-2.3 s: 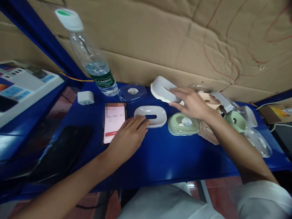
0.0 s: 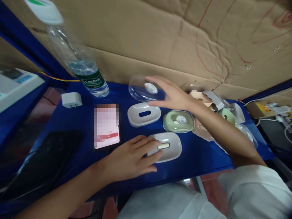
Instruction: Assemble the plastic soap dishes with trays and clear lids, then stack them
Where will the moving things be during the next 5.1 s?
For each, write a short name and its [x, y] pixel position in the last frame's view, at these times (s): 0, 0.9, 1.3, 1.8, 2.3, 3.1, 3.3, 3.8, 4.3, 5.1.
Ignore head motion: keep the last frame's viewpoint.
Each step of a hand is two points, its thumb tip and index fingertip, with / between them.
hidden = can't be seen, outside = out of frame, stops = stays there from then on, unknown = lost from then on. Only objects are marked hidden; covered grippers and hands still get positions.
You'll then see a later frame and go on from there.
gray soap dish with cream tray: [164, 147] [167, 148] [172, 150] [147, 92] [144, 93] stops
clear lid with sticker: [146, 89] [167, 146] [172, 149] [147, 90] [144, 90] stops
gray slotted soap dish: [144, 114] [144, 114] [144, 114] [145, 114] [147, 118] [150, 125] [143, 116] stops
peach slotted soap dish: [200, 97] [200, 97] [200, 97] [200, 97] [195, 97] [184, 96] [179, 127] [168, 143] [168, 145] [170, 131]
cream drip tray: hidden hidden hidden hidden hidden hidden [205, 106] [205, 106] [200, 102] [171, 153]
left hand: [157, 165]/[161, 154] [155, 158]/[163, 151] [155, 158]/[157, 138] [145, 132]/[149, 126] [146, 134]/[151, 126] [147, 137]/[153, 133] [140, 131]/[149, 122] [157, 162]/[161, 151] [155, 154]/[163, 148] [150, 148]/[163, 140]
right hand: [150, 106]/[144, 79] [170, 164]/[163, 144] [178, 163]/[171, 148] [147, 101]/[143, 84] [185, 100]/[181, 90] [184, 106]/[177, 97] [181, 138]/[171, 129] [184, 139]/[179, 129] [200, 108]/[201, 106] [170, 176]/[167, 167]

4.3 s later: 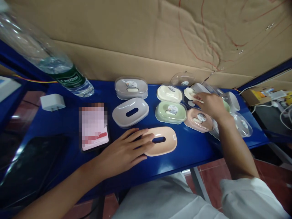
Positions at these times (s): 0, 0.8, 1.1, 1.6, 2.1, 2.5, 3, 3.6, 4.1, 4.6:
peach slotted soap dish: [158, 141] [155, 128] [159, 143] [157, 142] [155, 140] [155, 139] stops
cream drip tray: [192, 94] [161, 149] [161, 140] [158, 138] [153, 140] [151, 137] [154, 134] [153, 132] [151, 133] [150, 135]
clear lid with sticker: [183, 80] [183, 80] [183, 80] [183, 80] [184, 81] [190, 83] [159, 137] [156, 134] stops
left hand: [147, 151]/[155, 145] [139, 146]/[150, 137] [148, 157]/[154, 152] [148, 155]/[152, 155] [147, 155]/[150, 153] [143, 152]/[149, 150] [146, 147]/[145, 133] [147, 147]/[145, 132] [146, 150]/[143, 133] [145, 150]/[147, 133]
right hand: [193, 101]/[195, 99] [162, 171]/[159, 163] [169, 161]/[167, 149] [172, 154]/[163, 149] [184, 87]/[190, 72] [203, 87]/[200, 76] [166, 130]/[156, 119] [163, 149]/[152, 133] [161, 147]/[149, 136] [162, 147]/[151, 142]

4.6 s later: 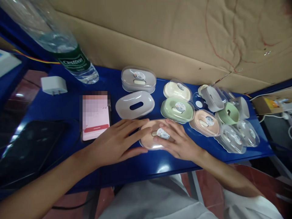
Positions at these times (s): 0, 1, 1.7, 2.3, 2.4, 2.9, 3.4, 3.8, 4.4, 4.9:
gray slotted soap dish: [136, 106] [160, 127] [161, 146] [159, 142] [159, 142] [159, 141] [159, 140] [159, 140] [159, 139] [165, 140]
peach slotted soap dish: [156, 135] [143, 107] stops
clear lid with sticker: [158, 133] [143, 104] [143, 107] stops
cream drip tray: [177, 92] [177, 92] [177, 92] [170, 87] [170, 86] [170, 86] [169, 85] [168, 86] [168, 90] [180, 78]
clear lid with sticker: [178, 89] [178, 89] [178, 89] [171, 84] [171, 83] [171, 83] [169, 83] [169, 82] [169, 74] [169, 74]
left hand: [147, 148]/[152, 130] [138, 150]/[148, 147] [149, 158]/[154, 157] [150, 155]/[153, 154] [151, 155]/[154, 153] [151, 154]/[153, 152] [150, 153]/[152, 151] [151, 154]/[153, 149] [148, 152]/[153, 149] [150, 156]/[158, 150]
right hand: [164, 146]/[154, 140] [169, 120]/[155, 105] [208, 98]/[202, 96] [189, 105]/[178, 100] [189, 102]/[178, 95] [184, 100]/[170, 93] [183, 102]/[170, 98] [173, 95]/[169, 84] [173, 94]/[170, 83] [184, 94]/[181, 89]

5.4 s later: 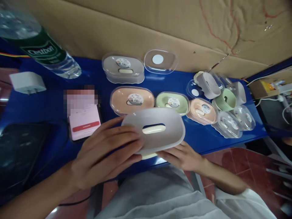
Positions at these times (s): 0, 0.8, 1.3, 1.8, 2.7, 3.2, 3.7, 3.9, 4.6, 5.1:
gray slotted soap dish: [154, 129] [154, 138] [154, 134] [154, 131] [154, 132] [154, 133] [152, 137] [150, 135] [151, 131] [151, 131]
peach slotted soap dish: [132, 102] [132, 102] [132, 102] [132, 102] [132, 102] [132, 102] [132, 102] [132, 102] [140, 102] [161, 89]
clear lid with sticker: [133, 99] [133, 99] [133, 99] [133, 99] [133, 99] [133, 99] [133, 99] [133, 99] [140, 99] [162, 86]
cream drip tray: [154, 139] [154, 138] [154, 133] [153, 131] [153, 132] [152, 133] hidden hidden hidden hidden
clear lid with sticker: [161, 61] [161, 61] [161, 61] [162, 69] [176, 77] [164, 131] [152, 135] [149, 133] [151, 129] [151, 129]
green soap dish with clear lid: [172, 103] [172, 103] [172, 103] [172, 103] [172, 103] [172, 103] [172, 103] [172, 103] [175, 94] [188, 80]
left hand: [130, 150]/[139, 145] [142, 151]/[149, 149] [144, 146]/[147, 145] [144, 146]/[145, 143] [145, 148]/[147, 143] [148, 149]/[156, 134] [148, 151]/[143, 140] [145, 148]/[141, 143] [129, 112]/[135, 107] [155, 98]/[160, 92]
right hand: [162, 158]/[154, 157] [167, 149]/[153, 149] [175, 141]/[160, 142] [169, 71]/[167, 52] [176, 87]/[173, 85] [181, 136]/[177, 129] [161, 149]/[158, 132] [159, 146]/[154, 132] [183, 103]/[168, 94] [204, 123]/[202, 110]

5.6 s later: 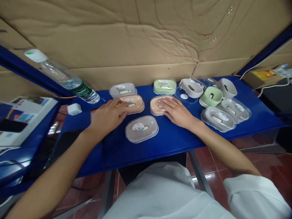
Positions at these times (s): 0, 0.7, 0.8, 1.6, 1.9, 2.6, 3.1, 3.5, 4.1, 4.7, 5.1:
gray slotted soap dish: [142, 129] [142, 129] [142, 129] [131, 122] stops
clear lid with sticker: [141, 127] [141, 127] [141, 127] [130, 121] stops
green soap dish with clear lid: [165, 87] [151, 87] stops
peach soap dish with clear lid: [162, 106] [156, 102] stops
gray soap dish with clear lid: [219, 119] [219, 119] [219, 119] [175, 121] [162, 117] stops
green slotted soap dish: [211, 97] [211, 97] [211, 97] [211, 97] [211, 97] [197, 122] [200, 133] [169, 146] [195, 126] [196, 121] [196, 121]
cream drip tray: hidden hidden hidden hidden hidden [196, 123] [194, 130] [170, 144] [145, 154] [150, 147] [148, 154]
left hand: [125, 111]/[128, 106] [130, 97]/[125, 89] [133, 107]/[130, 95] [127, 132]/[128, 118] [139, 150]/[146, 141] [163, 156]/[170, 149] [193, 146]/[191, 143] [170, 163]/[173, 162] [145, 164]/[148, 161] [151, 176]/[157, 169] [142, 162]/[144, 153]
right hand: [164, 113]/[157, 105] [152, 83]/[152, 82] [156, 87]/[155, 81] [178, 132]/[171, 121] [189, 112]/[190, 98] [201, 139]/[201, 132] [191, 155]/[197, 151] [179, 163]/[187, 164] [194, 143]/[200, 141] [161, 154]/[155, 147] [167, 158]/[162, 152]

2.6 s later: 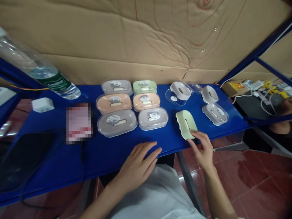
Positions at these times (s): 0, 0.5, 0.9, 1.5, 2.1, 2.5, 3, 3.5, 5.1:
green slotted soap dish: [187, 124] [190, 135] [162, 147] [185, 128] [186, 123] [186, 123] [184, 120] [134, 154] [137, 159]
cream drip tray: [186, 125] [185, 131] [163, 146] [136, 158] [140, 150] [138, 157] [137, 153] [135, 153] [137, 158]
left hand: [154, 158]/[161, 150] [185, 146]/[182, 144] [162, 164]/[165, 163] [136, 168]/[139, 164] [141, 180]/[147, 172] [131, 166]/[134, 156] [130, 167]/[131, 158] [128, 165]/[129, 154] [126, 176]/[129, 167]
right hand: [190, 139]/[190, 133] [182, 155]/[187, 151] [171, 164]/[178, 165] [184, 144]/[189, 142] [152, 156]/[146, 149] [158, 160]/[153, 154] [183, 127]/[182, 120] [139, 165]/[133, 157] unknown

